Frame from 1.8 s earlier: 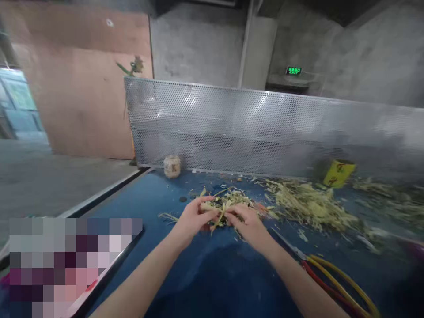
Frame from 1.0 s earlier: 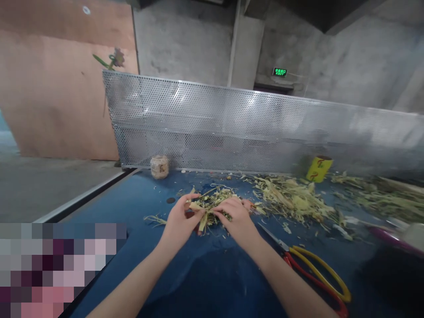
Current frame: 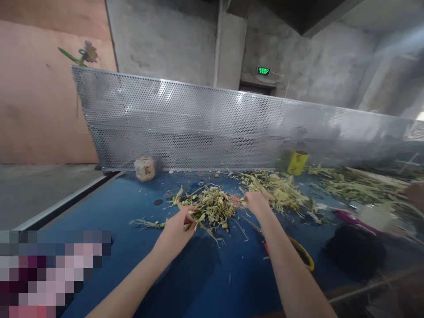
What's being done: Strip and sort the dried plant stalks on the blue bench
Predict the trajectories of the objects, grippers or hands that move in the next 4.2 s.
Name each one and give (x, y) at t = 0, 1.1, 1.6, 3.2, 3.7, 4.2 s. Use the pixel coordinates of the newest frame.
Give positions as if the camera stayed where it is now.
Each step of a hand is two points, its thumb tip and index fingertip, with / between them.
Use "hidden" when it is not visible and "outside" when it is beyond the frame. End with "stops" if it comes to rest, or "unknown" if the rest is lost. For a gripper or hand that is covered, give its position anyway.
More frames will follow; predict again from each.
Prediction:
left hand: (194, 224)/(198, 211) (190, 214)/(191, 195) (193, 218)/(194, 192) (195, 219)/(190, 188) (195, 217)/(179, 185) (195, 219)/(183, 186)
right hand: (250, 201)/(245, 202) (194, 215)/(196, 217) (197, 218)/(201, 226) (199, 216)/(200, 224) (201, 219)/(200, 224) (201, 219)/(201, 223)

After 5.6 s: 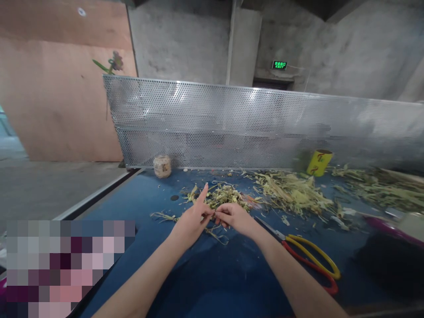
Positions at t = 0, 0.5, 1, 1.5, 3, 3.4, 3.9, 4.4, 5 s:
thin dried plant stalk: (214, 216) (214, 213) (214, 215) (213, 216) (197, 228) hidden hidden hidden hidden
left hand: (210, 216)/(207, 186) (211, 215)/(202, 185) (210, 215)/(207, 186) (209, 215)/(205, 187) (187, 214)/(193, 193) (202, 222)/(209, 200) (212, 226)/(211, 194) (210, 218)/(207, 189) (219, 217)/(203, 191)
right hand: (214, 215)/(214, 221) (217, 205)/(219, 218) (216, 213)/(216, 217) (216, 214)/(214, 218) (217, 212)/(217, 214) (212, 215)/(213, 215) (214, 213)/(214, 212) (217, 207)/(220, 206) (220, 212)/(221, 214)

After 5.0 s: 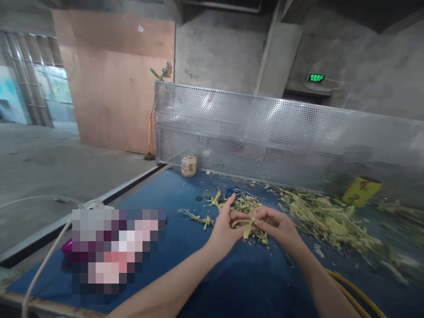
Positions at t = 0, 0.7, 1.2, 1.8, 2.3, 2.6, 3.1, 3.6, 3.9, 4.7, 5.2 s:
dried stalk with leafy tip: (246, 224) (253, 227) (233, 215) (205, 221) (221, 199) (216, 198) (206, 203) (184, 213) stops
stalk with long broad dried leaf: hidden hidden hidden hidden hidden hidden (222, 196) (227, 192) (231, 190) (257, 213) (257, 219)
left hand: (255, 227)/(234, 196) (252, 229)/(243, 196) (241, 214)/(229, 193) (197, 218)/(209, 195) (219, 195)/(215, 178) (215, 190)/(210, 179) (208, 200)/(203, 185) unknown
right hand: (255, 222)/(256, 224) (257, 220)/(259, 224) (271, 207)/(270, 208) (260, 208)/(260, 211) (261, 207)/(257, 210) (265, 205)/(256, 209) (260, 207)/(257, 214) (252, 223)/(256, 235) (262, 207)/(260, 203) (258, 206)/(265, 208) (260, 208)/(269, 203)

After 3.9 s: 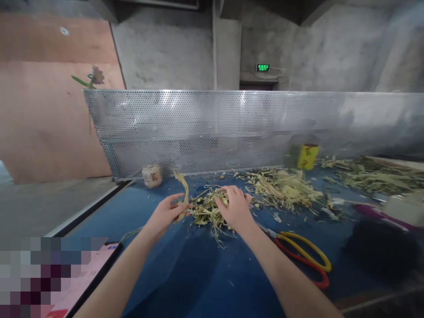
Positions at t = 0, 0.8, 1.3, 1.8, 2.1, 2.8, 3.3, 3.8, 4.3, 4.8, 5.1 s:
stalk with long broad dried leaf: (185, 192) (212, 207) (210, 213) (195, 227) (208, 205) (197, 245) (194, 234) (194, 228) (185, 221) (185, 222) (175, 212)
left hand: (189, 203)/(185, 194) (201, 221)/(199, 201) (202, 230)/(200, 203) (196, 218)/(195, 199) (195, 217)/(188, 188) (194, 210)/(186, 195) (194, 211)/(184, 190) (183, 203)/(172, 188) (169, 196)/(159, 190) (172, 198)/(163, 194) (182, 203)/(172, 192)
right hand: (217, 199)/(217, 195) (211, 200)/(221, 199) (209, 202)/(222, 194) (205, 217)/(195, 210) (207, 208)/(206, 221) (195, 224)/(203, 231) (190, 230)/(201, 238) (201, 236)/(195, 229) (199, 242)/(198, 236) (197, 250)/(198, 246) (195, 226)/(197, 228)

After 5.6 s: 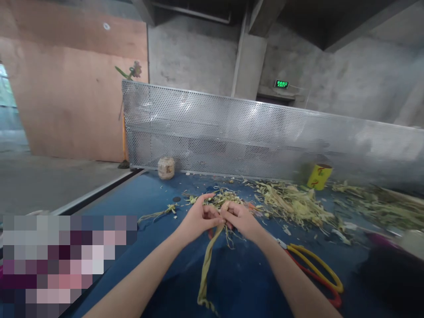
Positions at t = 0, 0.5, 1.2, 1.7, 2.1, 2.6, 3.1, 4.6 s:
stalk with long broad dried leaf: (209, 250) (221, 251) (201, 244) (215, 218) (216, 213) (212, 237) (210, 219) (217, 210)
left hand: (225, 220)/(216, 197) (225, 217)/(216, 194) (218, 215)/(206, 183) (217, 214)/(203, 184) (217, 212)/(206, 184) (215, 214)/(206, 184) (214, 211)/(201, 185) (215, 211)/(209, 184)
right hand: (218, 210)/(223, 217) (220, 211)/(225, 224) (221, 214)/(226, 224) (222, 214)/(229, 224) (222, 210)/(225, 222) (223, 215)/(227, 221) (221, 212)/(222, 221) (221, 209)/(220, 214)

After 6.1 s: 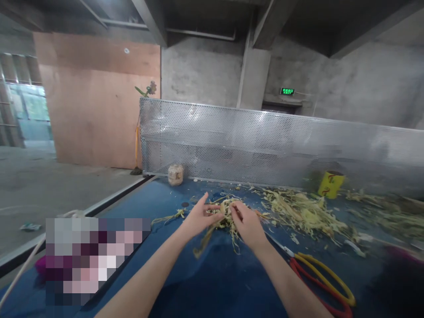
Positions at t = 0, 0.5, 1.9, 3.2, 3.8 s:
stalk with long broad dried leaf: (211, 230) (218, 227) (224, 216) (231, 213) (196, 186)
left hand: (223, 213)/(209, 191) (222, 210)/(215, 192) (224, 213)/(211, 189) (222, 212)/(209, 186) (206, 193)/(193, 178)
right hand: (232, 209)/(229, 212) (220, 215)/(223, 223) (222, 219)/(228, 220) (226, 219)/(227, 227) (247, 206)/(249, 213)

